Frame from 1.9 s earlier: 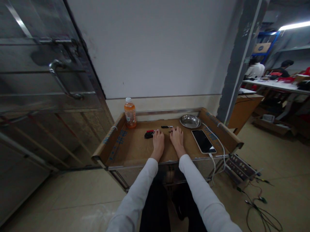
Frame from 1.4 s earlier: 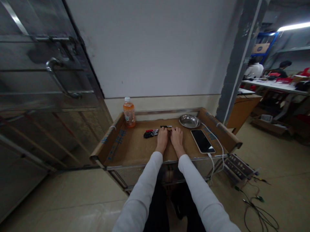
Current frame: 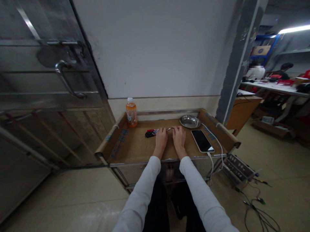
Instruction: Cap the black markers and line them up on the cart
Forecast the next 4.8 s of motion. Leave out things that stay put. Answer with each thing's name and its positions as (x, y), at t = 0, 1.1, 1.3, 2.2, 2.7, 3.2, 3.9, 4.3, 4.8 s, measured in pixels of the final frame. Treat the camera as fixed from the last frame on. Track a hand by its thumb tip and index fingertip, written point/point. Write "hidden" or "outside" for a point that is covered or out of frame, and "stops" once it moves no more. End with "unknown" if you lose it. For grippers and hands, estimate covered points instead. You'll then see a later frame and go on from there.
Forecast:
black marker: hidden hidden hidden hidden hidden hidden (153, 134) (166, 133) (168, 130)
left hand: (167, 132)/(167, 131) (155, 137)/(154, 135) (156, 137)/(155, 135) (166, 138)/(169, 136) (166, 138)/(170, 136) (166, 137)/(170, 136) (158, 136)/(158, 133) (164, 136)/(166, 133) (163, 133)/(162, 124)
right hand: (174, 130)/(173, 128) (173, 135)/(174, 127) (173, 135)/(173, 129) (172, 136)/(171, 134) (172, 136)/(171, 134) (172, 136)/(171, 134) (172, 135)/(171, 133) (169, 137)/(167, 135) (174, 131)/(172, 130)

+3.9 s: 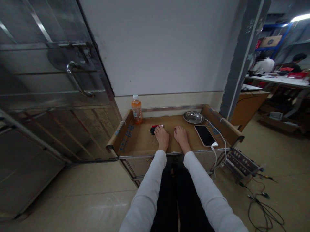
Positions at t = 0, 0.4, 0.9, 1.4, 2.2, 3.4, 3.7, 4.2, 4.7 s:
black marker: (157, 129) (170, 129) (172, 125) (171, 126) (173, 130) (173, 125) (173, 129) (174, 127) (172, 126)
left hand: (162, 131)/(163, 128) (168, 131)/(170, 128) (167, 128)/(166, 120) (170, 126)/(170, 120) (162, 124)/(163, 122) (167, 127)/(170, 126) (170, 130)/(174, 128) (171, 129)/(174, 129) (165, 128)/(169, 127)

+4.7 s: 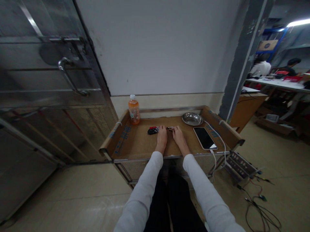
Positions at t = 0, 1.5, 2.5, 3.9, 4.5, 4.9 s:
black marker: hidden hidden (157, 130) (166, 130) (169, 129) (170, 130)

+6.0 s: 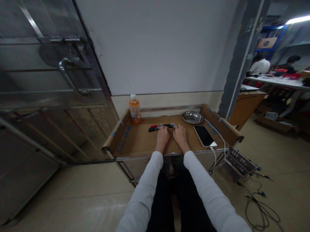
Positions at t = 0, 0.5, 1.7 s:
black marker: (154, 130) (156, 129) (168, 128)
left hand: (165, 131)/(167, 129) (157, 131)/(157, 128) (168, 127)/(166, 123)
right hand: (176, 131)/(174, 129) (175, 131)/(173, 130) (171, 132)/(168, 130)

